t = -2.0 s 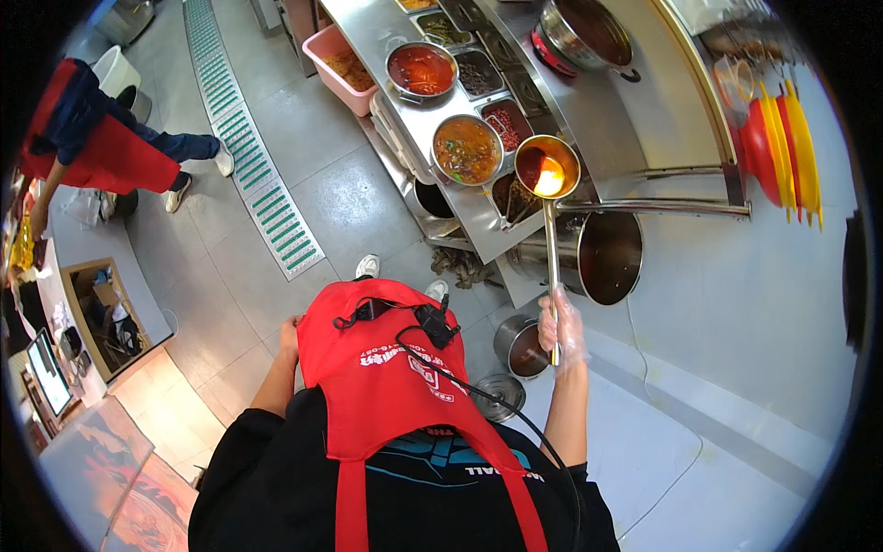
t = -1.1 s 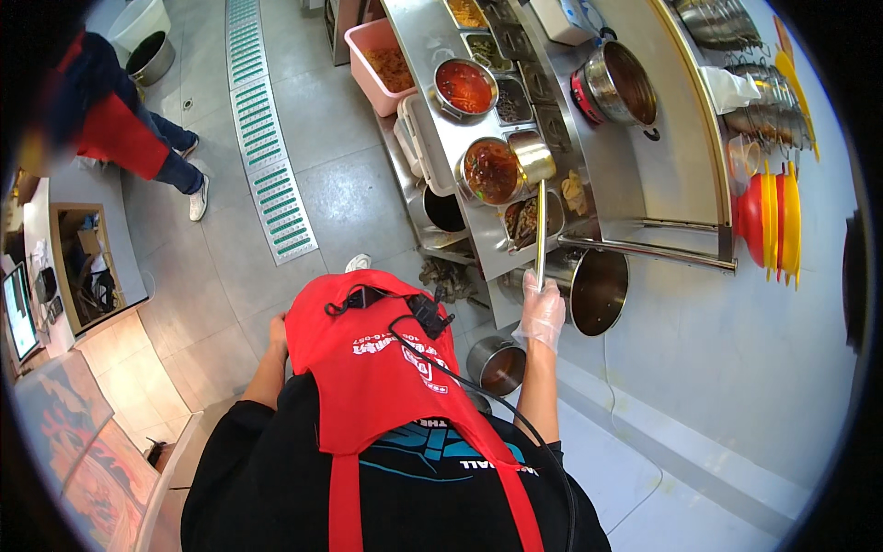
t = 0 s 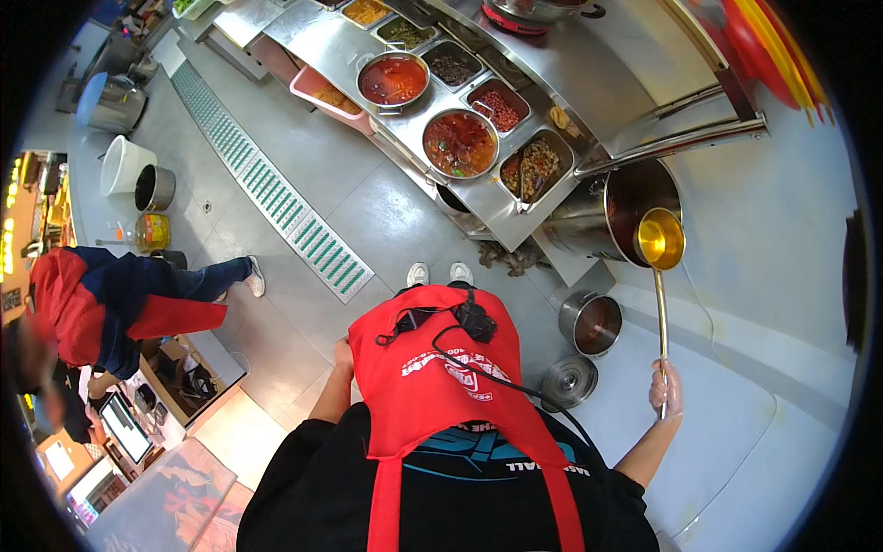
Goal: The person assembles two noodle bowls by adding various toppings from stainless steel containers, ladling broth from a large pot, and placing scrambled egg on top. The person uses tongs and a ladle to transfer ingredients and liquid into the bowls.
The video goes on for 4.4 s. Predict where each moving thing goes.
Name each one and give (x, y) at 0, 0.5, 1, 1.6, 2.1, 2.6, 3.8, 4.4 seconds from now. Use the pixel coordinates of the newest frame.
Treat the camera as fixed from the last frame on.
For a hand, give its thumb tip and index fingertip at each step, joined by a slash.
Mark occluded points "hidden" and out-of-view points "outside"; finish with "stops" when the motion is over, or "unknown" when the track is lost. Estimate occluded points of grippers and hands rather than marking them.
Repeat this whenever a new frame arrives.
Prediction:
long-handled steel ladle: (660, 276) (635, 247) (628, 253) hidden hidden hidden hidden hidden
two-handled steel bowl of soup: (393, 80) (393, 80) (393, 80) (393, 80) (395, 81) (398, 88) (322, 37) (319, 35)
left hand: (362, 337)/(360, 337) (366, 323)/(368, 321) (340, 307)/(340, 309) (291, 172)/(296, 180) (378, 54)/(378, 51) (388, 62)/(391, 66) (301, 26)/(304, 27) (310, 98)/(301, 117)
right hand: (667, 354)/(654, 363) (645, 261)/(639, 264) (650, 281)/(635, 281) (432, 153)/(438, 164) (406, 128)/(403, 136) (420, 130)/(413, 138) (367, 50)/(363, 58) (335, 104)/(334, 116)

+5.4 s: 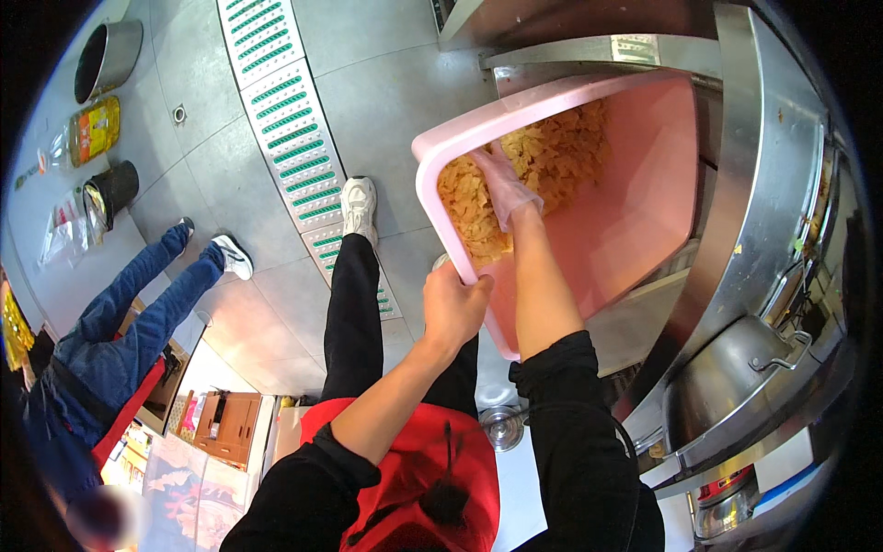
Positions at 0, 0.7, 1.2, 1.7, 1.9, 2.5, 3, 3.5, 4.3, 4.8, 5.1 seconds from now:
pink plastic tub of scrambled egg: (566, 200) (561, 200) (551, 201) (521, 208) (521, 207) (503, 205) (497, 214) (496, 210) (495, 205) (494, 212) (490, 211)
handful of scrambled egg: hidden hidden (475, 213) (530, 226) (525, 237) (562, 342) (537, 312) (530, 295) (590, 386) (711, 521) (738, 421)
left hand: (483, 280)/(481, 270) (492, 292)/(490, 278) (482, 289)/(478, 278) (447, 288)/(445, 280) (447, 289)/(445, 281) (444, 279)/(439, 270) (445, 282)/(438, 271) (444, 280)/(438, 268) (438, 279)/(431, 267) (437, 281)/(432, 270) (430, 285)/(425, 276)
right hand: (463, 147)/(483, 134) (436, 177)/(449, 161) (463, 190)/(463, 178) (544, 214)/(530, 197) (541, 228)/(530, 207) (580, 387)/(575, 267) (537, 314)/(537, 263) (545, 300)/(535, 264) (588, 424)/(602, 336) outside/(757, 477) (708, 445)/(776, 406)

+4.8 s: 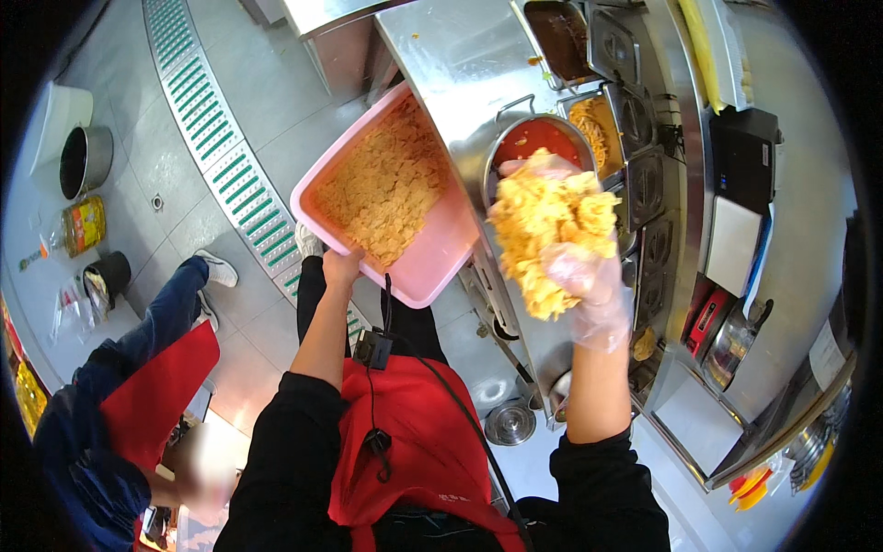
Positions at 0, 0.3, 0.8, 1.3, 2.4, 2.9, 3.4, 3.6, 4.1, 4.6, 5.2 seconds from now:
pink plastic tub of scrambled egg: (386, 193) (384, 194) (383, 197) (380, 196) (391, 174) (395, 176) (415, 156) (419, 151) (412, 167) stops
handful of scrambled egg: (549, 232) (556, 188) (538, 180) stops
handful of scrambled egg: hidden hidden hidden hidden hidden (377, 212) (447, 197) (453, 191) (466, 182) (448, 214) (454, 315)
left hand: (361, 251)/(358, 247) (357, 255)/(354, 253) (355, 253)/(351, 251) (356, 255)/(352, 251) (376, 248)/(372, 246) (376, 240)/(372, 238) (398, 190)/(393, 189) (412, 182)/(406, 180) (363, 324)/(359, 328) (397, 355)/(388, 344) (349, 455)/(363, 429)
right hand: (547, 264)/(535, 167) (531, 211)/(554, 147) (558, 229)/(584, 172) (472, 296)/(465, 287) (351, 224)/(370, 209) (366, 202)/(375, 194) (459, 177)/(451, 172) (469, 170)/(467, 166) (468, 172)/(473, 168) (461, 196)/(449, 189) (469, 314)/(454, 276)

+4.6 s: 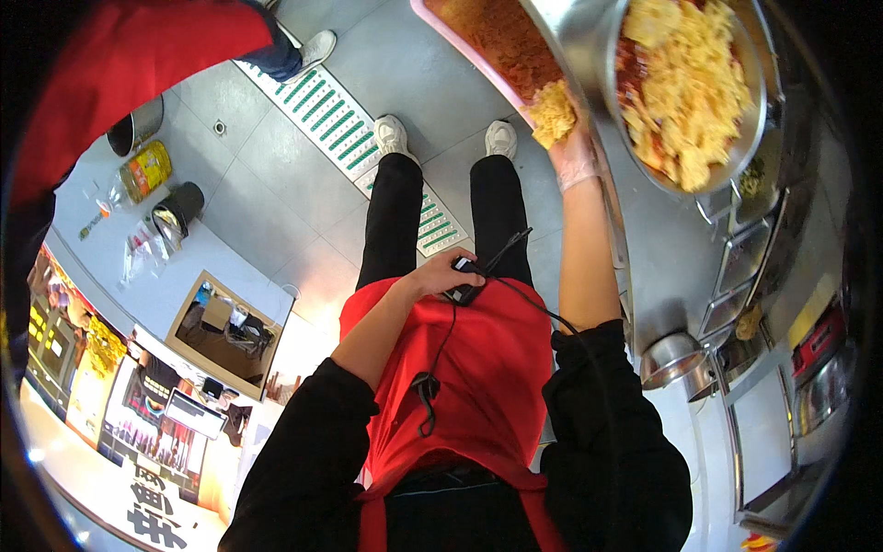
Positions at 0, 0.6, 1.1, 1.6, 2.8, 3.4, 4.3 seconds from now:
handful of scrambled egg: (552, 113) (551, 277) (661, 424) (689, 347) (674, 357) stops
left hand: (481, 281)/(473, 263) (392, 421)/(417, 386) (461, 541)/(509, 515) (524, 528)/(578, 500) (547, 547)/(588, 498) (570, 473)/(577, 438) (567, 455)/(590, 425)
right hand: (569, 92)/(553, 83) (571, 282)/(555, 213) (678, 428)/(683, 401) (677, 351)/(697, 341) (665, 375)/(680, 356) (678, 387)/(688, 373) (676, 388)/(682, 373)

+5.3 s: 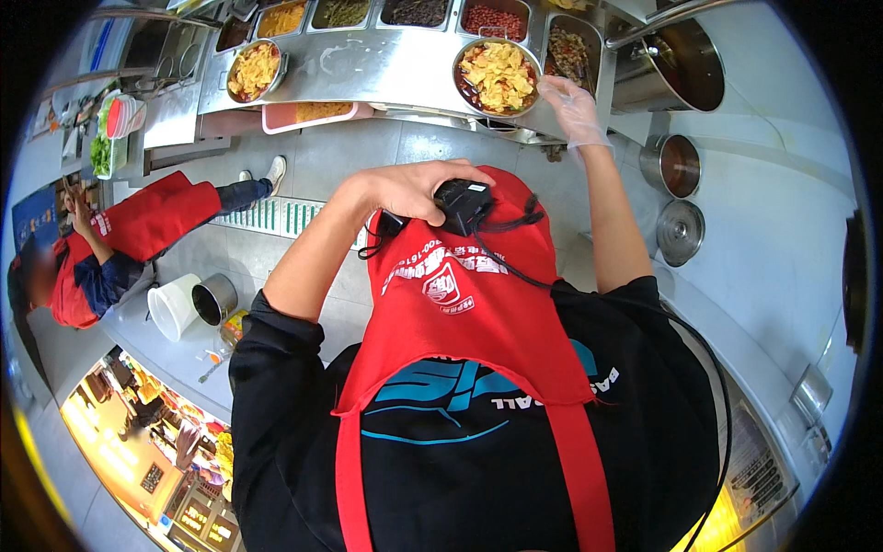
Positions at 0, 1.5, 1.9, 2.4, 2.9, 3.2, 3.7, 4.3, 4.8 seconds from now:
two-handled steel bowl of soup: (497, 77) (497, 77) (497, 77) (497, 77) (497, 77) (497, 77) (501, 83) (486, 83) (405, 87)
handful of scrambled egg: (497, 76) (497, 76) (497, 76) (497, 76) (497, 76) (497, 76) (497, 76) (486, 80) (403, 83)
left hand: (436, 222)/(493, 188) (498, 181)/(502, 178) (504, 171)/(503, 173) (444, 157)/(440, 147) (450, 178)/(445, 174) (434, 152)/(435, 152) (479, 41)/(476, 38) (446, 52)/(445, 59) (349, 100)/(355, 107)
right hand: (539, 87)/(543, 81) (555, 88)/(557, 84) (545, 88)/(545, 85) (545, 89)/(545, 87) (543, 93)/(548, 91) (542, 106)/(541, 112) (518, 130)/(512, 136) (531, 129)/(525, 135) (474, 85)/(473, 92)

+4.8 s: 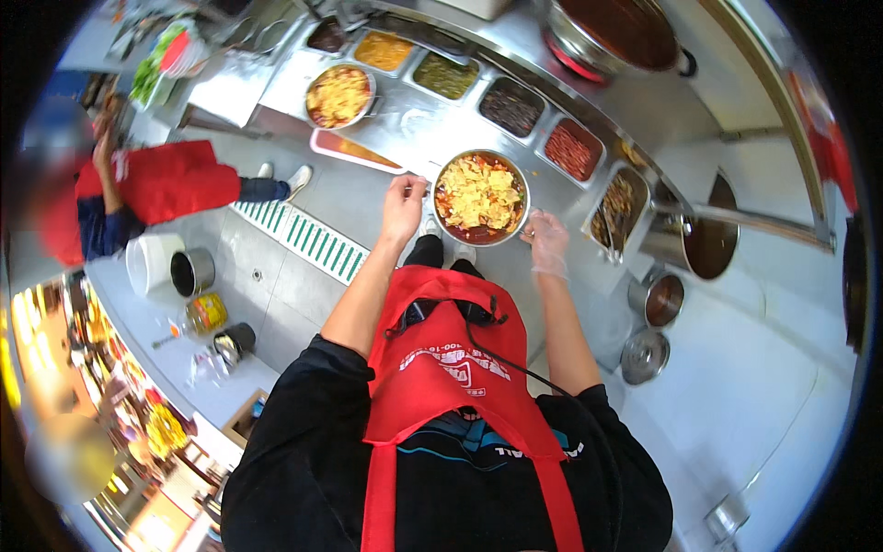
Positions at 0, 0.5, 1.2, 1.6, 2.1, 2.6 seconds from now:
two-handled steel bowl of soup: (480, 197) (438, 159) (442, 146) (420, 121) stops
handful of scrambled egg: (480, 193) (438, 156) (442, 145) (422, 121) stops
white paper order ticket: hidden outside outside outside outside (513, 119)
left hand: (422, 180)/(423, 186) (395, 165)/(390, 168) (401, 170)/(397, 157) (401, 166)/(399, 158) (349, 149)/(357, 142) (461, 180)/(460, 146)
right hand: (533, 212)/(528, 217) (499, 164)/(497, 168) (502, 163)/(498, 167) (510, 64)/(551, 56) outside (534, 154)/(536, 148)

